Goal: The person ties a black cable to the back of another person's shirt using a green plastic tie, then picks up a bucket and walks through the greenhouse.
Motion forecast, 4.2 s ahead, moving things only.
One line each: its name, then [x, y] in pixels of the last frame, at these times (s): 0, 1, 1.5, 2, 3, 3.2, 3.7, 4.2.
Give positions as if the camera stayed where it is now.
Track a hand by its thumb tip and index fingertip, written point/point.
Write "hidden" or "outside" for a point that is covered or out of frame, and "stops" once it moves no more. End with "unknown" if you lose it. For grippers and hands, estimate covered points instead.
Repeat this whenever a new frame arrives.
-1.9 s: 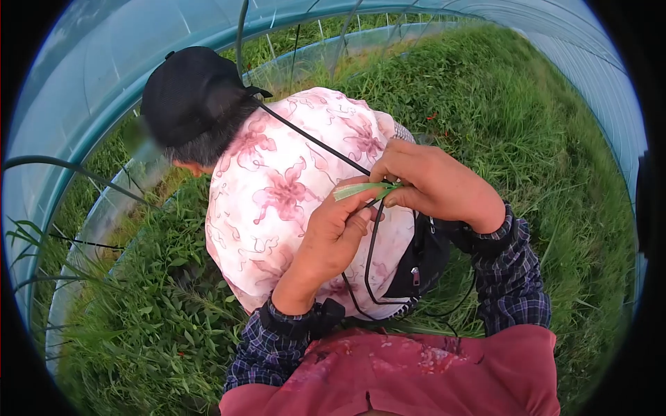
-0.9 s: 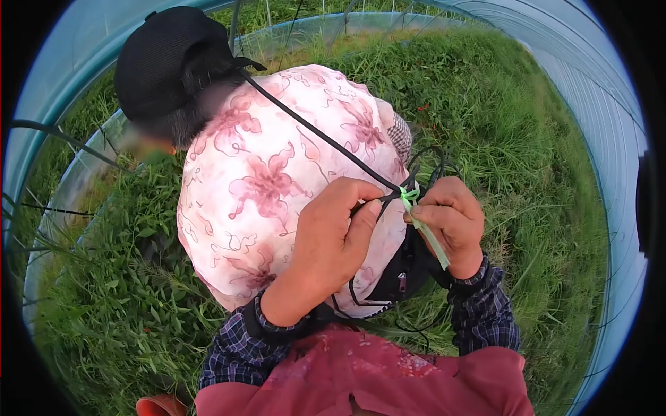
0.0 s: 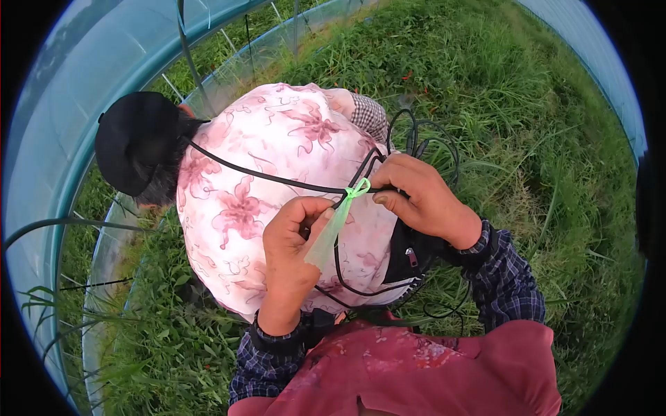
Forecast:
black cable: [342, 192] [367, 217] [399, 203] [409, 182] [408, 185] [411, 189] [415, 199] [399, 199]
green plastic tie: [352, 194] [375, 223] [411, 210] [419, 192] [417, 190] [418, 190] [415, 194] [404, 207]
left hand: [330, 211]/[335, 208] [364, 237]/[367, 210] [413, 205]/[414, 196] [403, 209]/[409, 195] [398, 211]/[410, 193] [398, 212]/[410, 193] [398, 217]/[410, 203] [403, 200]/[404, 190]
right hand: [380, 201]/[380, 186] [392, 216]/[380, 201] [414, 195]/[420, 187] [417, 182]/[418, 174] [363, 299]/[365, 275] [391, 297]/[398, 276] [407, 259]/[425, 225] [377, 250]/[377, 244]

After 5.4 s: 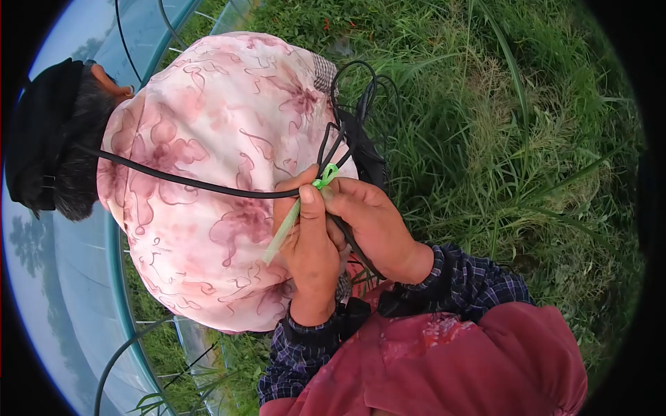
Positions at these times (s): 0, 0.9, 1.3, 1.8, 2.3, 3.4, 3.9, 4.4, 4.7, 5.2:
black cable: [317, 179] [318, 185] [322, 183] [320, 185] [326, 180] [325, 166] [333, 176] [317, 181] [300, 173] [286, 201]
green plastic tie: [321, 182] [320, 192] [323, 191] [320, 193] [327, 186] [326, 176] [337, 190] [321, 187] [307, 176] [293, 203]
left hand: [303, 187]/[317, 173] [301, 197]/[309, 175] [305, 198]/[316, 177] [310, 192]/[318, 178] [315, 183]/[323, 165] [312, 174]/[316, 162] [317, 186]/[327, 172] [306, 182]/[315, 172] [302, 174]/[309, 160] [296, 197]/[299, 177]
right hand: [324, 193]/[315, 210] [324, 212]/[313, 220] [329, 201]/[316, 212] [339, 126]/[323, 116] [344, 167]/[331, 153] [335, 153]/[320, 142] [338, 141]/[326, 130] [342, 148]/[317, 139] [328, 145]/[300, 141] [317, 165]/[298, 160]

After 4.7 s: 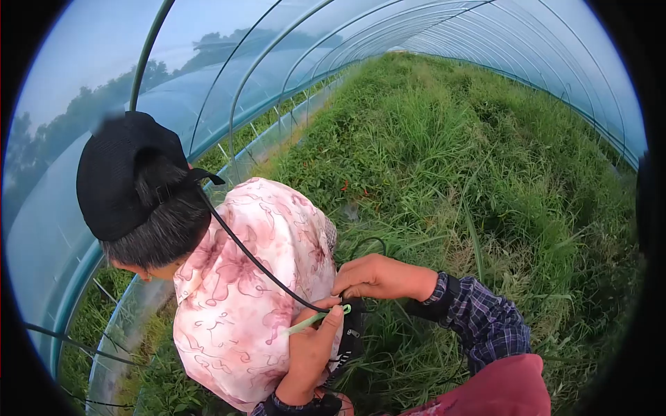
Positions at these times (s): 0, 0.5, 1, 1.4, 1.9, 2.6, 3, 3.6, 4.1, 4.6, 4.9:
black cable: [333, 308] [322, 321] [335, 312] [335, 317] [331, 322] [320, 292] stops
green plastic tie: [336, 311] [331, 322] [343, 315] [341, 318] [337, 324] [330, 280] stops
left hand: [332, 309]/[335, 303] [330, 320]/[332, 310] [340, 312]/[344, 305] [338, 318]/[340, 308] [336, 325]/[338, 312] outside outside outside outside outside outside
right hand: [352, 297]/[336, 290] [342, 306]/[332, 300] [351, 293]/[339, 292] [346, 292]/[338, 290] [348, 277]/[343, 275] [413, 367]/[411, 362] outside/[403, 414] outside outside outside outside

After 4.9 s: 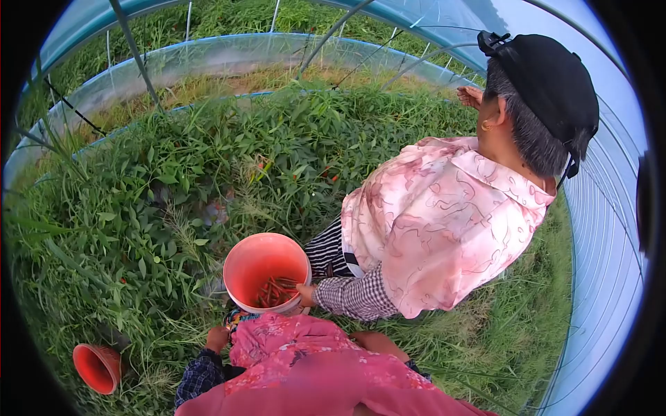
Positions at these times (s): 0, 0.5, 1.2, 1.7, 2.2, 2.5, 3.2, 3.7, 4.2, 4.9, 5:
black cable: [528, 251] [528, 251] [528, 251] [516, 276] [523, 282] [512, 277] [483, 276] [468, 273] [480, 278] stops
green plastic tie: [525, 249] [525, 249] [525, 249] [525, 249] [503, 277] [490, 268] [486, 281] [475, 280] stops
left hand: [228, 331]/[226, 334] [209, 316]/[213, 314] [322, 324]/[323, 316] [483, 337]/[486, 322] [472, 298]/[481, 286] [470, 276]/[475, 269] [465, 284]/[465, 279] [457, 284]/[456, 280] [465, 290]/[462, 286] [452, 285]/[452, 280] [452, 286]/[452, 282]
right hand: [297, 305]/[294, 296] [348, 343]/[347, 337] [482, 292]/[483, 285] [490, 266]/[496, 257] [487, 283]/[490, 280] [481, 288]/[481, 283] [432, 316]/[435, 305] [402, 332]/[400, 322] [409, 311]/[419, 300] [434, 312]/[438, 309] [432, 319]/[436, 317]

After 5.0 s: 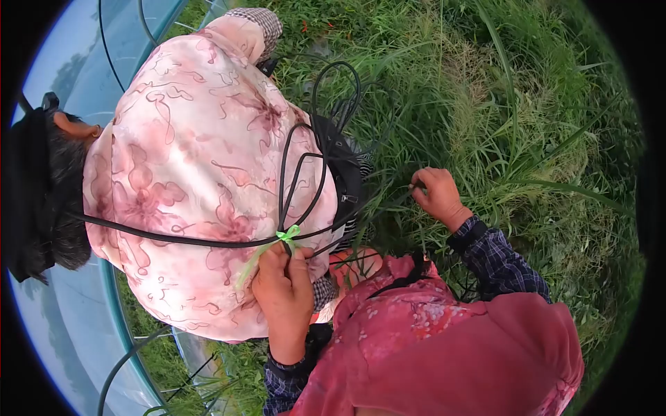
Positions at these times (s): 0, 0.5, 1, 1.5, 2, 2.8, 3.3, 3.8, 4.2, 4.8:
black cable: [281, 232] [283, 230] [285, 232] [294, 217] [297, 209] [281, 221] [285, 219] [291, 207] [273, 237] [245, 298]
green plastic tie: [285, 236] [289, 229] [293, 224] [303, 213] [300, 216] [283, 228] [287, 226] [292, 211] [291, 232] [249, 306]
left hand: [295, 255]/[291, 249] [292, 258]/[298, 258] [303, 276]/[307, 274] [307, 261]/[316, 259] [310, 254]/[324, 254] [297, 260]/[314, 264] [295, 253]/[311, 253] [303, 236]/[325, 230] [278, 273]/[301, 257] [228, 338]/[253, 335]
right hand: [419, 189]/[418, 183] [350, 250]/[343, 244] [282, 246]/[285, 259] [288, 238]/[297, 249] [365, 222]/[360, 226] [385, 226]/[387, 214] [343, 224]/[346, 229] [425, 141]/[429, 137] [425, 130]/[399, 126] [327, 201]/[341, 200]

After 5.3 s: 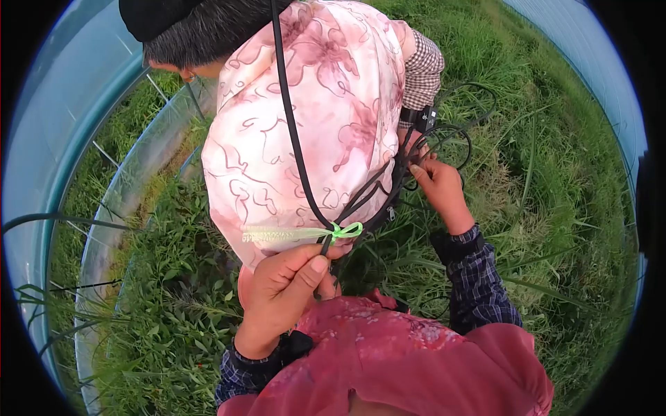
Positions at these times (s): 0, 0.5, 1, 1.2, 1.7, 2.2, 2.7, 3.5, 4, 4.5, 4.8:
black cable: [336, 224] [359, 206] [394, 201] [398, 185] [403, 184] [396, 173] [372, 184] [375, 192] [392, 158] [403, 142] [406, 134]
green plastic tie: [337, 234] [363, 212] [384, 204] [376, 186] [385, 189] [384, 183] [360, 189] [384, 194] [381, 167] [408, 129] [408, 129]
left hand: [322, 260]/[339, 252] [349, 240]/[357, 212] [393, 244]/[396, 250] [395, 232]/[398, 246] [390, 225]/[393, 238] [381, 223]/[385, 235] [365, 228]/[372, 237] [416, 245]/[424, 242] [432, 251]/[414, 194] [273, 339]/[274, 301] [253, 332]/[252, 306]
right hand: [415, 170]/[423, 177] [412, 192]/[423, 199] [403, 210]/[386, 226] [409, 187]/[382, 198] [394, 194]/[375, 214] [396, 177]/[369, 189] [395, 229]/[384, 229] [398, 216]/[395, 212] [483, 97]/[479, 90] [407, 121]/[402, 117] [414, 114]/[409, 110]

